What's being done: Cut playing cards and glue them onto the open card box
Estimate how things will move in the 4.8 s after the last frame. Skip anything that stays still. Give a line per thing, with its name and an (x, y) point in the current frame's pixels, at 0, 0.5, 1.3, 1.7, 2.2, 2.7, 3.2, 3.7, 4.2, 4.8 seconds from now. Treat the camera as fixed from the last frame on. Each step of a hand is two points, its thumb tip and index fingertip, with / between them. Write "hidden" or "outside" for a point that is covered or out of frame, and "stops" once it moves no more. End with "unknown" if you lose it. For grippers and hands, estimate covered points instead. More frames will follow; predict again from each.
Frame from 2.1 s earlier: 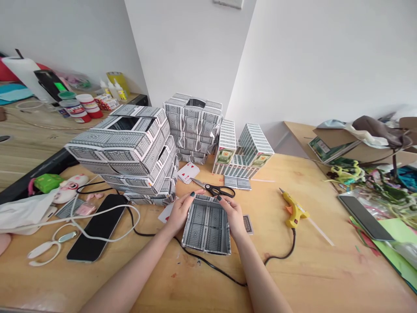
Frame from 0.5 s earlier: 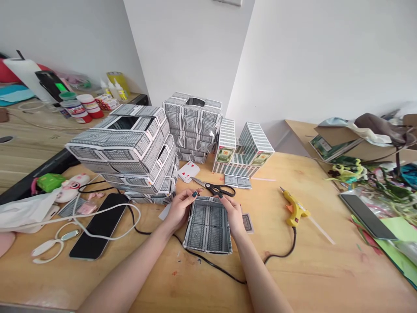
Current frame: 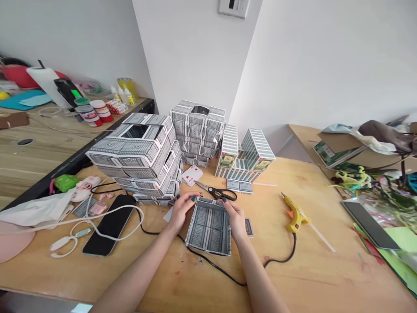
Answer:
black smartphone: (111, 224) (111, 224) (122, 210) (121, 209) (119, 211) (120, 209) (122, 207) (114, 223) stops
left hand: (195, 199)/(199, 196) (189, 205)/(192, 199) (131, 216)/(113, 205) (131, 215)/(110, 205) (131, 217)/(106, 206) (132, 215)/(107, 204) (132, 214)/(111, 201) (111, 224)/(104, 215) (112, 233)/(104, 223) (108, 227)/(108, 220)

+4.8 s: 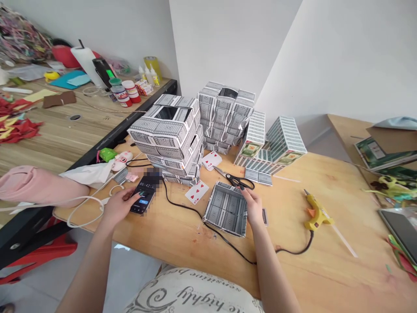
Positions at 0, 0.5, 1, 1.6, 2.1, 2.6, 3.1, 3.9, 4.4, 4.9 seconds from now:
left hand: (140, 194)/(139, 189) (142, 199)/(138, 188) (138, 195)/(137, 188) (144, 180)/(142, 178) (145, 178)/(143, 176) (148, 178)/(143, 177) (148, 178)/(143, 177) (147, 180)/(143, 177) (148, 179)/(142, 179) (150, 178)/(141, 180)
right hand: (243, 190)/(236, 186) (242, 189)/(237, 186) (242, 189)/(237, 186) (239, 187)/(234, 183) (227, 187)/(221, 185) stops

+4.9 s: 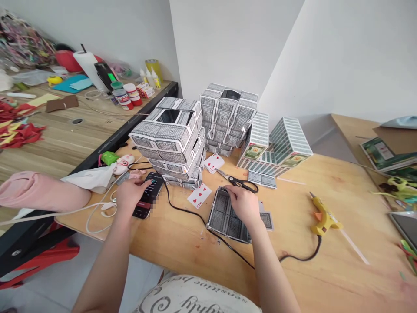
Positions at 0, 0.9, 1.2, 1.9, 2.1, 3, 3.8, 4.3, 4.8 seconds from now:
left hand: (152, 181)/(143, 183) (151, 192)/(144, 185) (151, 192)/(143, 184) (201, 197)/(206, 202) (222, 191)/(226, 178) (222, 192)/(229, 184) (222, 196)/(229, 185) (223, 196)/(227, 185) (221, 198)/(226, 185)
right hand: (230, 190)/(225, 187) (230, 190)/(225, 187) (230, 190)/(225, 187) (230, 190)/(225, 187) (230, 189)/(225, 188) (234, 192)/(231, 191) (244, 194)/(238, 192) (242, 193)/(237, 194) (245, 193)/(238, 192)

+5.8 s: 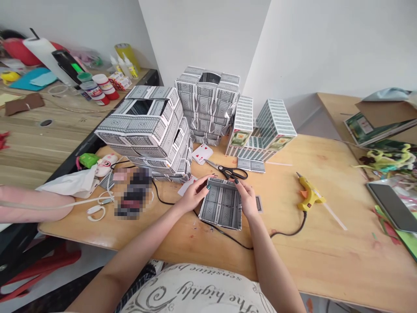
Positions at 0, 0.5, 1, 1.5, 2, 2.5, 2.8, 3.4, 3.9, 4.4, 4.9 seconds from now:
left hand: (209, 189)/(215, 175) (210, 191)/(214, 176) (210, 190)/(215, 177) (209, 188)/(215, 176) (166, 202)/(166, 199) (158, 204)/(162, 201) (144, 223)/(150, 224) (191, 200)/(195, 195) (206, 175)/(218, 177) (211, 178)/(218, 177) (207, 199)/(211, 174)

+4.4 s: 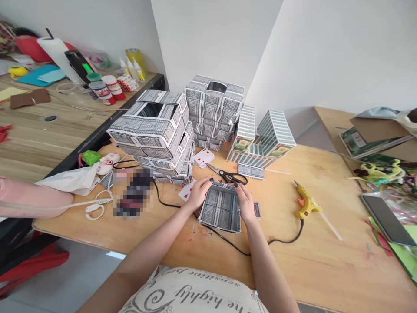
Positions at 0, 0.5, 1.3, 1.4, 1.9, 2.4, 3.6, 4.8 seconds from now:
left hand: (212, 181)/(219, 181) (208, 202)/(213, 178) (206, 199)/(214, 179) (208, 199)/(215, 178) (160, 195)/(159, 204) (135, 210)/(126, 198) (149, 208)/(140, 193) (146, 224)/(133, 204)
right hand: (237, 186)/(228, 184) (238, 194)/(235, 185) (237, 200)/(235, 189) (238, 200)/(235, 189) (238, 200)/(234, 188) (238, 200)/(235, 189) (232, 189)/(228, 179) (220, 185)/(214, 180)

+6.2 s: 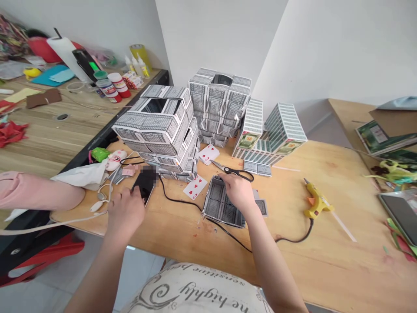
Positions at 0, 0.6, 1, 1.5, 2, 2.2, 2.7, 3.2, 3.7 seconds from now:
left hand: (142, 198)/(137, 188) (141, 218)/(136, 201) (153, 197)/(153, 188) (213, 186)/(216, 173) (211, 184)/(216, 179) (173, 184)/(179, 185) (154, 205)/(136, 194) (155, 202)/(138, 193) (156, 193)/(142, 182)
right hand: (227, 180)/(219, 176) (225, 180)/(219, 178) (225, 181)/(220, 176) (237, 181)/(230, 179) stops

